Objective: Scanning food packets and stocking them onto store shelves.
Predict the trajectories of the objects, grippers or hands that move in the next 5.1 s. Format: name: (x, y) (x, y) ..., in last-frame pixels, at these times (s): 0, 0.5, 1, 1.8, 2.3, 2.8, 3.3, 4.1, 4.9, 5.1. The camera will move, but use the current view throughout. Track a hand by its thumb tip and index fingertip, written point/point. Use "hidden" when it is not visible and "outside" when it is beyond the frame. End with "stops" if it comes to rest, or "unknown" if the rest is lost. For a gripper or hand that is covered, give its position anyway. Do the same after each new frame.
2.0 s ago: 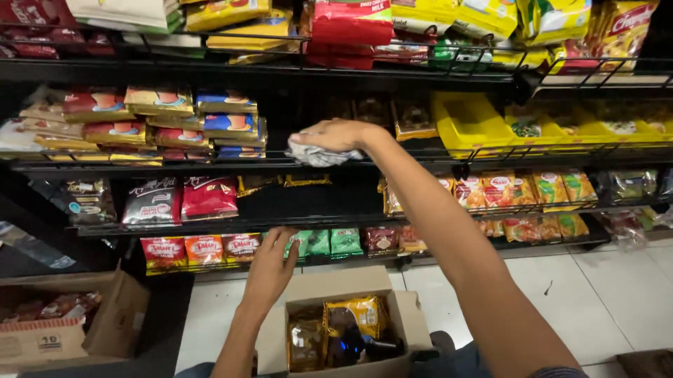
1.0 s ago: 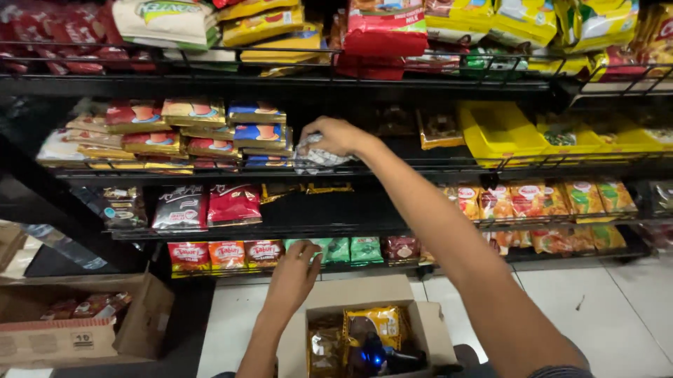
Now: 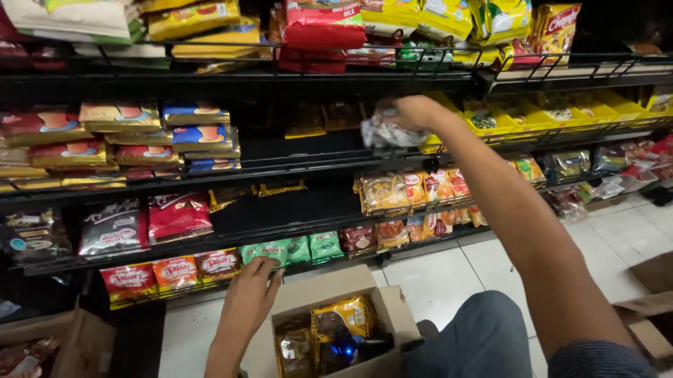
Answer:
grey checked cleaning cloth: (389, 131) (369, 155) (263, 149) (335, 162) (403, 227) (360, 303) (325, 289) (369, 284) outside outside
left hand: (280, 272)/(275, 267) (278, 276)/(275, 267) (279, 278)/(274, 270) (279, 280)/(274, 268) (325, 286)/(318, 267) (348, 292)/(339, 281) (297, 252)/(318, 250) (381, 303)/(340, 266) outside outside
right hand: (384, 123)/(396, 113) (349, 154)/(348, 147) (246, 134)/(248, 126) (335, 182)/(328, 170) (400, 217)/(403, 207) (383, 277)/(383, 271) (348, 332)/(352, 274) (388, 270)/(367, 253) (367, 254)/(351, 255) (364, 264)/(353, 264)

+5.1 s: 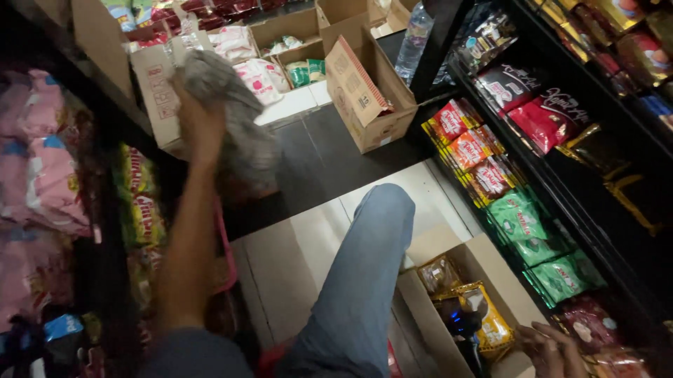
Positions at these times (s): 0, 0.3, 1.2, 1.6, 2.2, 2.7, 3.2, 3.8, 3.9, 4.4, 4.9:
grey checked cleaning cloth: (233, 116) (211, 124) hidden hidden hidden hidden hidden hidden hidden hidden hidden
black handheld barcode scanner: (463, 321) (463, 321) (463, 321) (488, 344) outside outside outside outside outside (570, 351) (574, 354)
yellow and brown ABC coffee packet: (483, 314) (483, 314) (483, 314) (489, 329) (518, 330) (515, 355) (540, 362) (539, 314) (549, 295) (534, 236) (534, 240)
left hand: (222, 96)/(171, 71) (253, 89)/(208, 51) (465, 296)/(471, 284) (442, 310)/(462, 304) (499, 303)/(506, 291) (479, 343)/(485, 353) (519, 337)/(503, 325) (530, 277)/(521, 287) (533, 254)/(538, 276) (501, 195)/(519, 211) (501, 199)/(522, 219)
right hand: (552, 343)/(541, 327) (528, 340)/(518, 331) (452, 360)/(472, 354) (456, 363)/(469, 351) (565, 370)/(580, 366) outside/(587, 371) outside outside outside (474, 347)/(482, 340) (474, 347)/(479, 344)

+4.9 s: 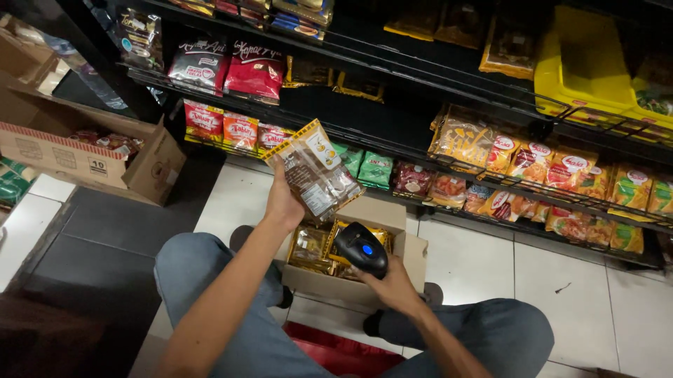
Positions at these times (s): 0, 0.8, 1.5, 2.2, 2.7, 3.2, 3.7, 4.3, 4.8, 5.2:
black handheld barcode scanner: (362, 251) (362, 251) (362, 251) (362, 249) (361, 248) (360, 248) (413, 225) (426, 220) (464, 214) (510, 226)
yellow and brown ABC coffee packet: (314, 170) (314, 171) (314, 169) (312, 169) (310, 169) (310, 171) (348, 216) (364, 252) (379, 237) (325, 123)
left hand: (275, 157)/(308, 154) (275, 156)/(307, 155) (275, 156)/(303, 154) (273, 155)/(304, 152) (274, 155)/(300, 153) (275, 154)/(302, 151) (331, 185)/(360, 207) (364, 218)/(382, 235) (365, 251)/(358, 232) (322, 139)/(319, 125)
right hand: (357, 272)/(360, 265) (358, 272)/(361, 264) (357, 273)/(360, 261) (357, 271)/(361, 262) (358, 270)/(360, 260) (355, 270)/(359, 259) (398, 232)/(396, 221) (406, 234)/(408, 230) (437, 222)/(440, 216) (494, 221)/(501, 218)

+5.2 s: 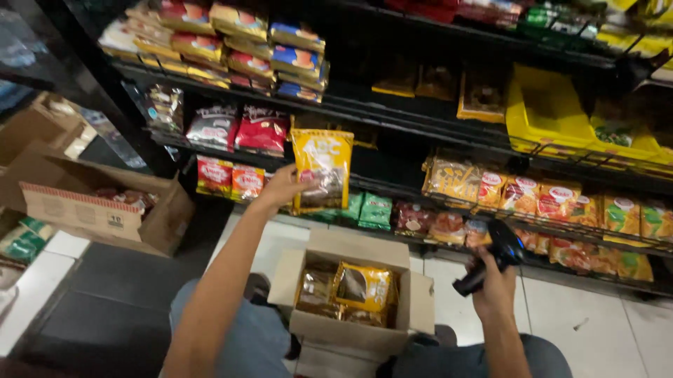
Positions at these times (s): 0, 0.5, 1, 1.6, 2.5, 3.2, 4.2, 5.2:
black handheld barcode scanner: (496, 254) (521, 272) (510, 276) (494, 277) (486, 278) (481, 268) (479, 259) (447, 254)
yellow and brown ABC coffee packet: (321, 170) (308, 143) (308, 150) (310, 146) (303, 137) stops
yellow and brown ABC coffee packet: (363, 287) (363, 287) (363, 287) (363, 287) (363, 287) (363, 287) (372, 289) (385, 249)
left hand: (318, 184)/(315, 172) (307, 139)/(300, 129) (305, 146)/(291, 130) (324, 165)/(311, 162) (335, 170)/(328, 156) (327, 175)/(318, 158) (350, 294)/(341, 287) (374, 265)/(385, 273)
right hand: (481, 250)/(488, 247) (506, 268)/(511, 263) (494, 273)/(496, 269) (479, 274)/(481, 271) (472, 274)/(470, 272) (466, 268)/(469, 265) (465, 256)/(467, 254) (430, 259)/(430, 244)

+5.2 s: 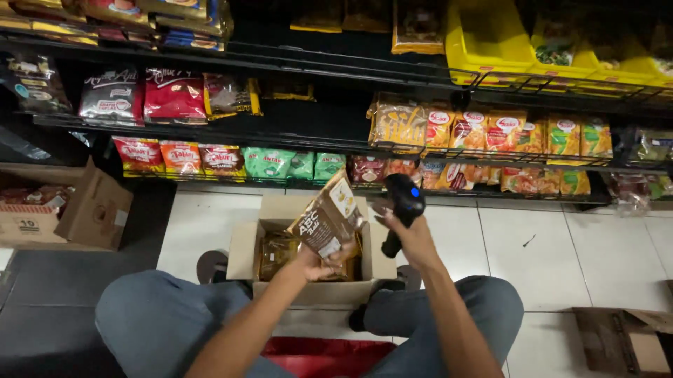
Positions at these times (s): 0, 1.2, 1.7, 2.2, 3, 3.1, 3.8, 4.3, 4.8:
black handheld barcode scanner: (403, 207) (380, 225) (325, 256) (324, 259) (324, 258) (323, 257) (324, 257) (325, 257) (319, 251)
yellow and brown ABC coffee packet: (328, 218) (279, 193) (264, 187) (263, 189) (260, 190) (260, 191) (259, 191) (260, 191) (268, 197)
left hand: (333, 227)/(345, 233) (267, 189)/(283, 185) (227, 181)/(269, 173) (225, 183)/(262, 176) (222, 184)/(265, 176) (223, 184)/(265, 176) (223, 184)/(265, 175) (223, 184)/(264, 177) (251, 188)/(268, 186)
right hand: (386, 215)/(386, 198) (365, 228)/(366, 223) (318, 278)/(323, 273) (317, 280)/(322, 276) (318, 280)/(319, 271) (317, 279)/(319, 270) (318, 278)/(319, 268) (320, 279)/(322, 271) (320, 274)/(328, 250)

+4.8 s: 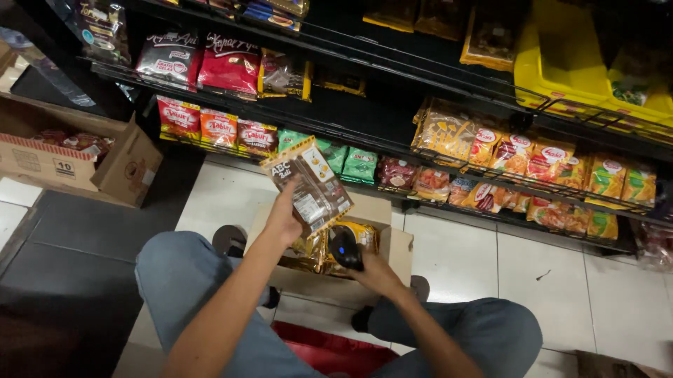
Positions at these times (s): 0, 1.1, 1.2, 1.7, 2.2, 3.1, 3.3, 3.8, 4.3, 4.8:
black handheld barcode scanner: (345, 249) (359, 259) stops
yellow and brown ABC coffee packet: (309, 187) (347, 203) (344, 195) (327, 160) (305, 88) (303, 77) (301, 77) (297, 81) stops
left hand: (295, 175)/(310, 175) (325, 190)/(356, 210) (329, 196)/(355, 206) (317, 179)/(312, 162) (286, 95)/(287, 89) (260, 84)/(265, 83) (263, 88)/(264, 86) (312, 137)/(309, 138) (342, 222)/(332, 207) (351, 214)/(343, 208)
right hand: (344, 271)/(353, 249) (350, 213)/(340, 209) (350, 209)/(342, 204) (339, 145)/(345, 132) (319, 104)/(329, 91) (315, 90)/(333, 84) (316, 92)/(336, 81) (388, 171)/(398, 156) (395, 244)/(396, 229) (399, 236)/(402, 222)

